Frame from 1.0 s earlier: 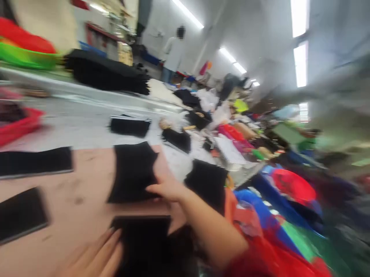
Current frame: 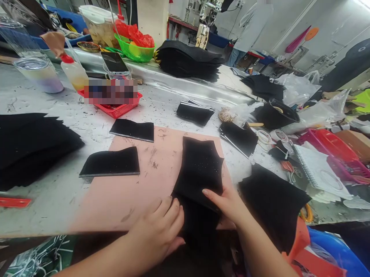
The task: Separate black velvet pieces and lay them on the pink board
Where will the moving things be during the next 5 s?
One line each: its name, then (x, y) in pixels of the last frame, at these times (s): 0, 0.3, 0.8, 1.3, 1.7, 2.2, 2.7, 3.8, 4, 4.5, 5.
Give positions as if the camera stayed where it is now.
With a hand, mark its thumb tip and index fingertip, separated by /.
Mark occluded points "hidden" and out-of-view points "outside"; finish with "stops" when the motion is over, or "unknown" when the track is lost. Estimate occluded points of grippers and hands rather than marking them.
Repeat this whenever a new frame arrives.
small taped black velvet piece: (199, 223) (199, 222) (199, 220) (204, 226) (206, 230) (210, 235) (215, 232) (213, 239) (212, 239) (209, 237) (213, 240)
left hand: (184, 237)/(182, 211) (184, 235)/(183, 210) (185, 252)/(184, 210) (190, 255)/(196, 211) (195, 257)/(199, 212) (203, 262)/(208, 216) (203, 265)/(214, 222) (203, 265)/(213, 221) (203, 264)/(213, 220) (199, 262)/(207, 217) (207, 265)/(209, 218)
right hand: (203, 187)/(199, 173) (202, 187)/(206, 163) (204, 188)/(201, 175) (207, 192)/(203, 177) (219, 195)/(216, 182) (216, 194)/(214, 183) (217, 189)/(216, 174) (223, 206)/(218, 185) (225, 208)/(221, 185) (227, 217)/(211, 206) (232, 220)/(216, 206)

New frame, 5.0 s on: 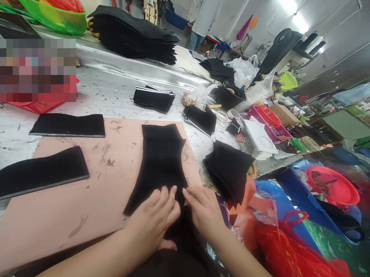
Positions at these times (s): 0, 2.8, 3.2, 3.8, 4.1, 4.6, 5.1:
small taped black velvet piece: (44, 171) (117, 165) (139, 178) (135, 182) stops
large curved black velvet panel: hidden hidden (195, 198) (154, 227) (154, 228) (154, 225) (157, 216)
left hand: (177, 246)/(176, 203) (112, 180)/(126, 173) (131, 194)/(139, 180) (101, 241)/(124, 218) (105, 243)/(125, 219) (109, 238)/(128, 212) (131, 223)/(141, 215)

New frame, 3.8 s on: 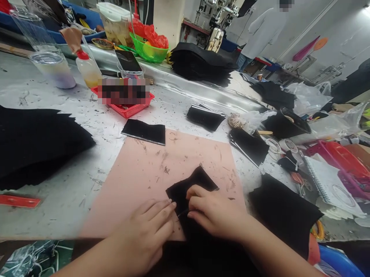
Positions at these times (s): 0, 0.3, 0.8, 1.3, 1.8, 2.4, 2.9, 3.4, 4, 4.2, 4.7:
small taped black velvet piece: (190, 190) (189, 190) (190, 189) (188, 189) (186, 188) (189, 184) (192, 183) (189, 185) (191, 180) (190, 179) (188, 176)
large curved black velvet panel: (208, 246) (208, 247) (208, 244) (209, 234) (208, 221) (214, 220) (216, 220) (211, 212) (218, 221) (216, 220) (207, 227)
left hand: (159, 236)/(177, 222) (161, 240)/(177, 224) (166, 236)/(182, 218) (183, 231)/(189, 225) (196, 220)/(194, 216) (195, 220)/(195, 218) (193, 214)/(195, 215) (213, 228)/(207, 193) (209, 220)/(208, 193) (209, 220)/(207, 193) (218, 211)/(215, 184)
right hand: (192, 212)/(193, 216) (190, 211)/(190, 215) (198, 210)/(201, 211) (207, 199)/(209, 202) (206, 200)/(206, 204) (220, 189)/(226, 197) (221, 189)/(225, 196) (216, 193)/(219, 203) (222, 186)/(226, 197) (222, 186)/(227, 197) (225, 188)/(231, 200)

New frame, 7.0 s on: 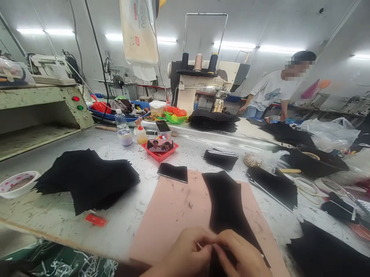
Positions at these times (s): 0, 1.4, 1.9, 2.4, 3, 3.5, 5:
small taped black velvet piece: (221, 184) (221, 184) (222, 181) (225, 185) (222, 192) (221, 191) (230, 191)
large curved black velvet panel: (232, 219) (232, 219) (229, 214) (231, 218) (223, 223) (222, 222) (230, 224)
small taped black velvet piece: (215, 263) (229, 264) (227, 267) (230, 272) outside outside outside
left hand: (211, 247)/(221, 252) (204, 239)/(208, 247) (204, 276)/(204, 266) (203, 267)/(206, 269) outside/(211, 259) outside/(212, 261) outside/(237, 270)

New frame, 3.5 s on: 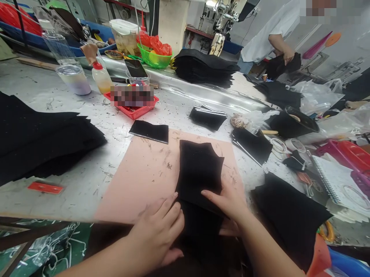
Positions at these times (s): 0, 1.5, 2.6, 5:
small taped black velvet piece: (200, 154) (211, 153) (211, 151) hidden
large curved black velvet panel: (197, 186) (205, 186) (203, 184) hidden
small taped black velvet piece: (200, 227) (212, 235) (215, 237) hidden
left hand: (183, 252)/(183, 214) (196, 254)/(204, 217) (209, 260)/(213, 222) (113, 161)/(116, 146)
right hand: (203, 188)/(203, 171) (225, 203)/(223, 191) (213, 205)/(223, 191) (238, 144)/(237, 141)

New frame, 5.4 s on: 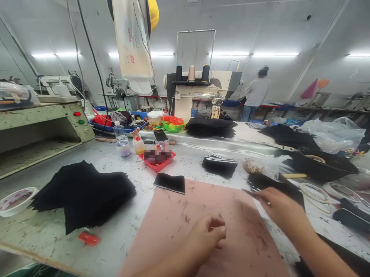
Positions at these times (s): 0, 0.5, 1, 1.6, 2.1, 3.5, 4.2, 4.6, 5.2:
small taped black velvet piece: (263, 192) (247, 246) (255, 249) (254, 238) (253, 239) (219, 179) (207, 186) stops
small taped black velvet piece: hidden hidden hidden hidden hidden hidden (271, 183) (230, 247) (229, 252)
left hand: (229, 229)/(225, 227) (240, 249)/(227, 253) (238, 247)/(229, 256) (250, 247)/(235, 255) (248, 247)/(234, 252) (211, 171)/(207, 171) (210, 221)/(204, 222) (223, 252)/(210, 257) (212, 264)/(208, 266)
right hand: (258, 199)/(253, 201) (247, 265)/(236, 265) (248, 262)/(238, 267) (252, 256)/(242, 259) (253, 257)/(246, 266) outside/(302, 273) (266, 191)/(260, 191) unknown

